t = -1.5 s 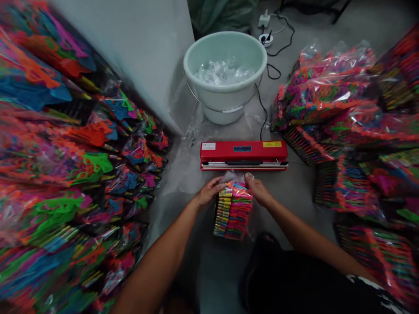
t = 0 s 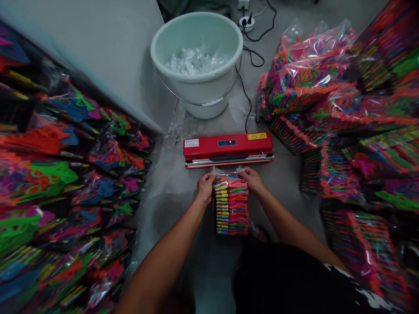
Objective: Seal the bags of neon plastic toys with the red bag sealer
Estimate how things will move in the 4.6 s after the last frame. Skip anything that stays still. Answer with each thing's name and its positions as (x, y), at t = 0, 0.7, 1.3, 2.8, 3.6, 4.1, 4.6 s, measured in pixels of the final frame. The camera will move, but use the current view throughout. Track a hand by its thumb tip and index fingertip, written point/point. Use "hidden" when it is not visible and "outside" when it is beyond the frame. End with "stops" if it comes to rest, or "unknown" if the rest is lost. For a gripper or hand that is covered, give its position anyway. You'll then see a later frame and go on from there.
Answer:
clear bag of neon toys: (231, 204) (233, 193) (232, 190) (232, 193) (231, 191) (231, 191) (233, 200)
left hand: (218, 172)/(216, 176) (212, 164)/(210, 165) (209, 170)/(204, 170) (220, 180)/(210, 176) (220, 179)/(210, 176) (220, 179)/(210, 176) (225, 196)/(219, 184)
right hand: (238, 170)/(241, 174) (243, 157)/(246, 162) (251, 161)/(252, 161) (229, 158)/(233, 159) (229, 158)/(232, 160) (228, 158)/(232, 160) (240, 165)/(243, 168)

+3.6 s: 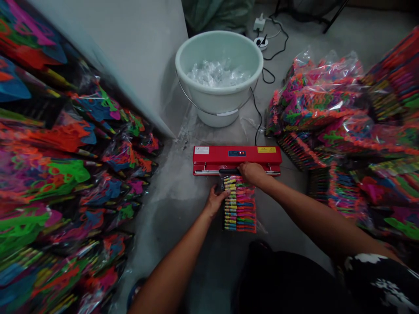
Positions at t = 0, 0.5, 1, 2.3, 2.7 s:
clear bag of neon toys: (239, 202) (239, 203) (242, 213) (144, 171) (137, 175)
clear plastic offcut strip: hidden hidden (251, 178) (249, 165) (223, 76)
left hand: (230, 189)/(217, 185) (230, 189)/(217, 184) (234, 207)/(227, 194) (153, 187)/(131, 183) (154, 184)/(134, 183)
right hand: (239, 168)/(242, 170) (239, 168)/(242, 170) (252, 177)/(253, 180) (256, 163)/(256, 167) (220, 71)/(232, 81)

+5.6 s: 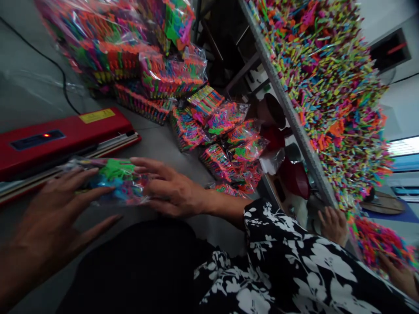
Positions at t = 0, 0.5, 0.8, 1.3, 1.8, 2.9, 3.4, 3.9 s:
clear bag of neon toys: (111, 181) (94, 233) (76, 224) (71, 208) (95, 226) (91, 213) (93, 208) (92, 208)
red bag sealer: (62, 150) (62, 150) (62, 150) (62, 150) (62, 150) (62, 150) (62, 150) (46, 160)
right hand: (137, 207)/(137, 199) (119, 212)/(122, 207) (113, 189)/(131, 183) (87, 172)/(105, 166) (98, 179)/(114, 172) (90, 162)/(104, 165) (96, 162)/(101, 163) (56, 170)/(67, 170)

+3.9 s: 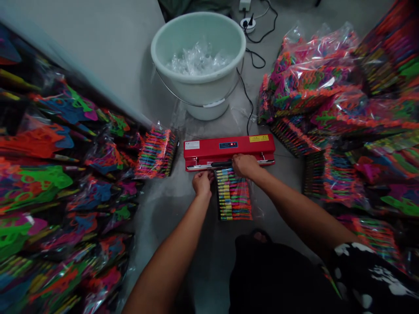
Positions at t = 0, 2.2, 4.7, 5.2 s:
clear bag of neon toys: (234, 194) (120, 238) stops
left hand: (208, 172)/(205, 173) (230, 145)/(230, 149) unknown
right hand: (233, 161)/(234, 162) (235, 161)/(234, 162) (317, 288)/(322, 265) unknown

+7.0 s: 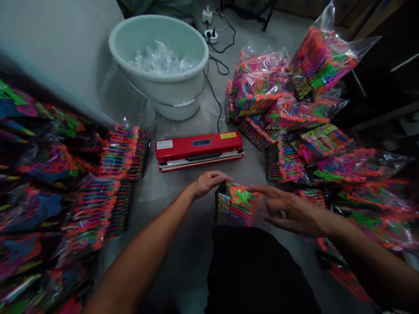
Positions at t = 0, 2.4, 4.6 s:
clear bag of neon toys: (237, 204) (208, 190) (208, 191)
left hand: (226, 177)/(230, 180) (184, 166)/(186, 169) (192, 152)/(189, 155)
right hand: (268, 218)/(275, 223) (224, 157)/(225, 159) (208, 158)/(208, 160)

